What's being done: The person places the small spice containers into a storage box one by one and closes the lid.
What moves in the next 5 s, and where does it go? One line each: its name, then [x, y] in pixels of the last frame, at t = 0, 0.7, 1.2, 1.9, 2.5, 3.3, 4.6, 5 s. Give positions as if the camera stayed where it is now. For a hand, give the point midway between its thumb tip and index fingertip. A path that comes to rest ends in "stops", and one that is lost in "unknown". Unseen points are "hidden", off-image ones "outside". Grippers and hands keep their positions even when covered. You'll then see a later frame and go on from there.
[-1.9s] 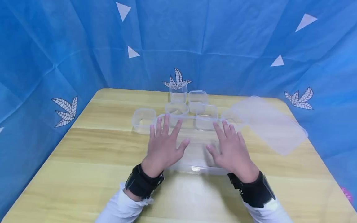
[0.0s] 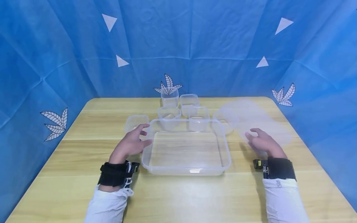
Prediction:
translucent storage box lid: [255, 125] [262, 132] stops
small clear spice container: [223, 122] [223, 122] [224, 121] [227, 121] [230, 116] [231, 113] stops
right hand: [245, 131] [230, 123] [229, 125] [234, 124] [237, 120] [240, 119] [241, 115] [240, 115]

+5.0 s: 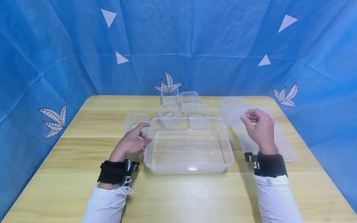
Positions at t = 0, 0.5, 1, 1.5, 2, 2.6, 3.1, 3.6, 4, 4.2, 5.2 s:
small clear spice container: [231, 111] [231, 113] [231, 112] [229, 112] [227, 113] [224, 114] [221, 115] [218, 115] [216, 117] [216, 118] [211, 125]
right hand: [241, 115] [240, 115] [241, 115] [239, 116] [237, 117] [234, 117] [231, 119] [228, 120] [227, 122] [226, 123] [221, 129]

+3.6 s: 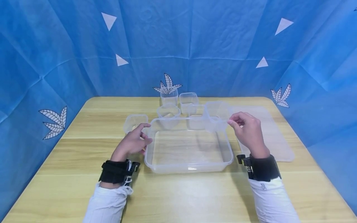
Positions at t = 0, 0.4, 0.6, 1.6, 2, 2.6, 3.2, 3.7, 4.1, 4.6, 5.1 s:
small clear spice container: [216, 116] [215, 118] [215, 119] [209, 125] [210, 127] [210, 130] [210, 132] stops
right hand: [226, 120] [225, 122] [224, 123] [219, 129] [218, 131] [217, 133] [216, 135] [216, 135] [216, 136] [215, 137] [214, 138]

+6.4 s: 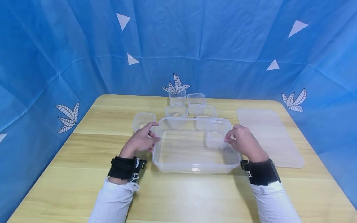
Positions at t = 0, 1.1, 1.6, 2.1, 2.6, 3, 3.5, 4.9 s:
right hand: [223, 141] [224, 138] [222, 140] [222, 139] [222, 137] [223, 140] [223, 128] [215, 113]

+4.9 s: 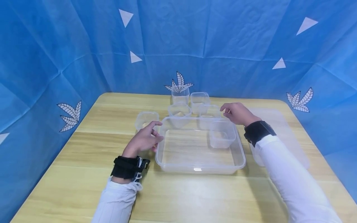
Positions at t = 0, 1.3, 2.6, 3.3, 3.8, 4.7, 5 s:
small clear spice container: [210, 116] [210, 116] [211, 114] [210, 113] [211, 111] [213, 109] [214, 108]

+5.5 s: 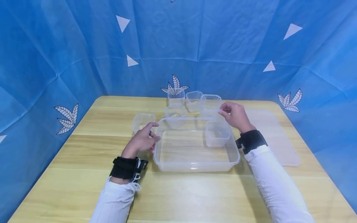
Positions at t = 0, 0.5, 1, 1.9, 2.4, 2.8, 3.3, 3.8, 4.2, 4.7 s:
small clear spice container: [210, 107] [212, 105] [215, 104] [217, 109] [218, 112] [220, 114] [221, 116] [223, 118] [225, 119] [224, 124]
right hand: [216, 111] [218, 109] [221, 109] [225, 112] [227, 116] [229, 118] [230, 123] [233, 124] [233, 127] [234, 132]

